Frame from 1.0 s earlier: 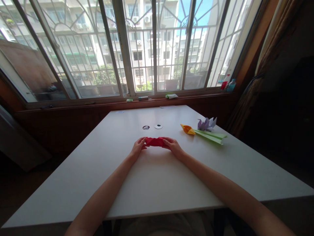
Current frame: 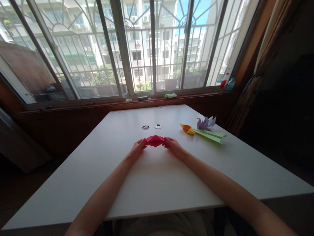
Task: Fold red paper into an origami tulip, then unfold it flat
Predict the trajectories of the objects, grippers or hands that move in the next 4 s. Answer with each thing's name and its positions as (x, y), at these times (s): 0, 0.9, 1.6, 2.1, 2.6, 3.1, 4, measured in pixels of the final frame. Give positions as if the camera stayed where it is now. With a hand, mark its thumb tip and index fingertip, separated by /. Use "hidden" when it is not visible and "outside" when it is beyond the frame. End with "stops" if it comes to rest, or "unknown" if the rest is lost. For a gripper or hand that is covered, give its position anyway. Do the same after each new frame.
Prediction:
left hand: (145, 139)/(150, 140) (146, 139)/(152, 141) (151, 143)/(154, 141) (150, 142)/(153, 140) (153, 143)/(155, 142) (155, 146)/(156, 143) (156, 146)/(157, 143)
right hand: (165, 138)/(161, 140) (164, 140)/(162, 142) (162, 143)/(161, 142) (159, 146)/(157, 144) (156, 150)/(155, 147) (159, 148)/(156, 145) (160, 146)/(158, 144)

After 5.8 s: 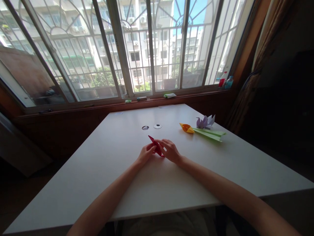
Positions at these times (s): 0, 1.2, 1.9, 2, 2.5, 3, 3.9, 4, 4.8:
left hand: (156, 146)/(159, 146) (153, 144)/(156, 145) (151, 142)/(154, 146) (151, 141)/(155, 146) (151, 142)/(153, 141) (151, 144)/(152, 144) (153, 145)/(147, 136) (152, 145)/(146, 136) (150, 143)/(149, 138)
right hand: (160, 145)/(155, 142) (158, 147)/(160, 146) (158, 146)/(157, 147) (159, 145)/(158, 147) (161, 143)/(160, 142) (162, 143)/(160, 140) (163, 142)/(161, 143) (164, 142)/(162, 143) (163, 142)/(161, 140)

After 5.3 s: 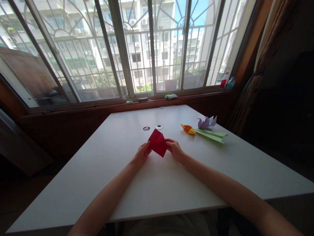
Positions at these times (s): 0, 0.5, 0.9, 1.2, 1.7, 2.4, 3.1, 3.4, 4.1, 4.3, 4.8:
left hand: (149, 142)/(152, 143) (152, 144)/(148, 144) (156, 146)/(154, 140) (159, 148)/(155, 140) (156, 147)/(156, 143) (154, 149)/(155, 144) (154, 147)/(155, 144) (154, 147)/(156, 141) (156, 148)/(158, 143) stops
right hand: (165, 144)/(163, 141) (167, 141)/(165, 139) (164, 143)/(160, 140) (162, 147)/(157, 145) (161, 148)/(156, 148) (159, 151)/(156, 150) (158, 150)/(154, 147) (160, 148)/(157, 148) (162, 143)/(163, 144) (161, 144)/(162, 145) (161, 145)/(160, 146)

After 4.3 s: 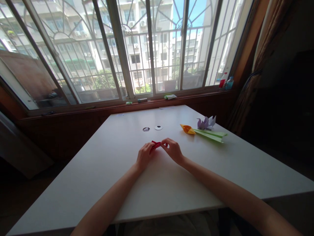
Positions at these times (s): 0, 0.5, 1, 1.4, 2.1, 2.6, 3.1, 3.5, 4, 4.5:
left hand: (155, 149)/(157, 145) (155, 149)/(156, 145) (156, 150)/(158, 144) (155, 149)/(156, 143) (155, 150)/(156, 143) (155, 149)/(152, 141) (154, 147)/(154, 141) (151, 145)/(153, 140) (148, 144)/(150, 139) (154, 146)/(150, 138)
right hand: (161, 145)/(161, 145) (160, 145)/(160, 146) (160, 146)/(160, 146) (159, 147)/(159, 146) (159, 147)/(159, 147) (159, 148)/(158, 148) (161, 144)/(160, 147) (161, 146)/(162, 147) (161, 145)/(163, 135) (162, 142)/(165, 132)

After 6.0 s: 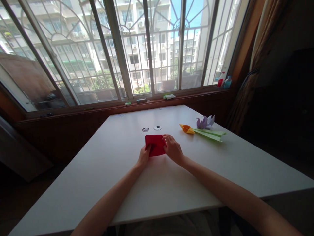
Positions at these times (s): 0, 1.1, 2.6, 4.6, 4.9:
left hand: (151, 143)/(153, 146) (151, 144)/(153, 141) (154, 145)/(156, 143) (150, 149)/(153, 148) (151, 151)/(154, 143)
right hand: (167, 145)/(161, 140) (170, 137)/(169, 135) (156, 153)/(156, 151) unknown

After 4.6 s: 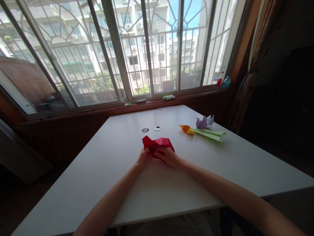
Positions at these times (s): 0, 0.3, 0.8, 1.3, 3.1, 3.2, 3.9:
left hand: (150, 150)/(153, 148) (151, 152)/(154, 144) (152, 150)/(152, 139) (149, 145)/(152, 143) (139, 140)/(151, 141) (142, 141)/(154, 143) (152, 151)/(154, 147)

